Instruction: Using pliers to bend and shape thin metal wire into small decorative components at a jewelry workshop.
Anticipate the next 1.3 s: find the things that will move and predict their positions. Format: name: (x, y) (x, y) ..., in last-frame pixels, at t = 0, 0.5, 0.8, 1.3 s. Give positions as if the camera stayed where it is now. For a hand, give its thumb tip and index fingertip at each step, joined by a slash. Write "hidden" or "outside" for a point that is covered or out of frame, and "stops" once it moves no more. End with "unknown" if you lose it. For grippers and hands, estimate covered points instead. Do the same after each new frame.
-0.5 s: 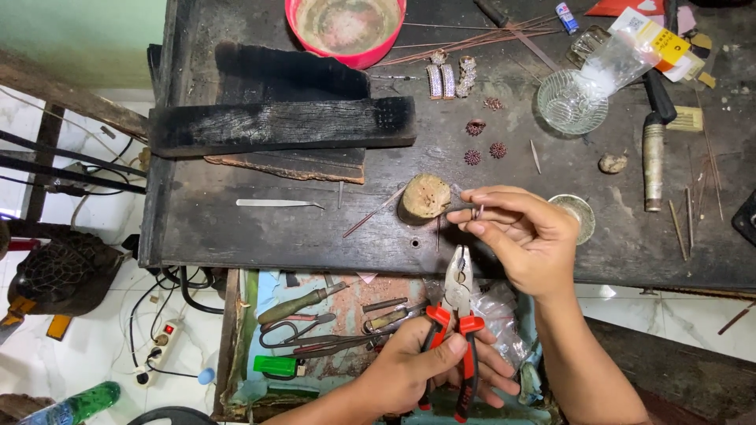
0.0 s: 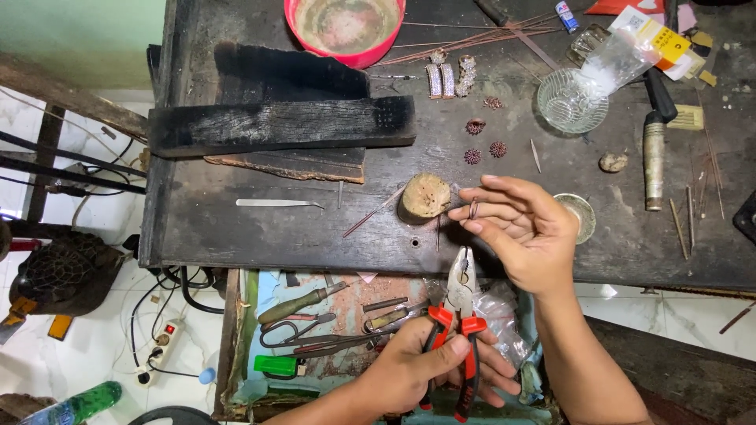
red and black handled pliers: (457, 316) (459, 325) (451, 301) (451, 296)
small copper wire ring: (474, 209) (479, 210) (469, 227) (464, 223)
left hand: (466, 343)/(493, 348) (468, 347)/(497, 358) (457, 326)/(485, 327) (456, 319)/(487, 319)
right hand: (470, 225)/(487, 184) (492, 210)/(482, 211) (484, 210)/(503, 197) (473, 213)/(494, 193)

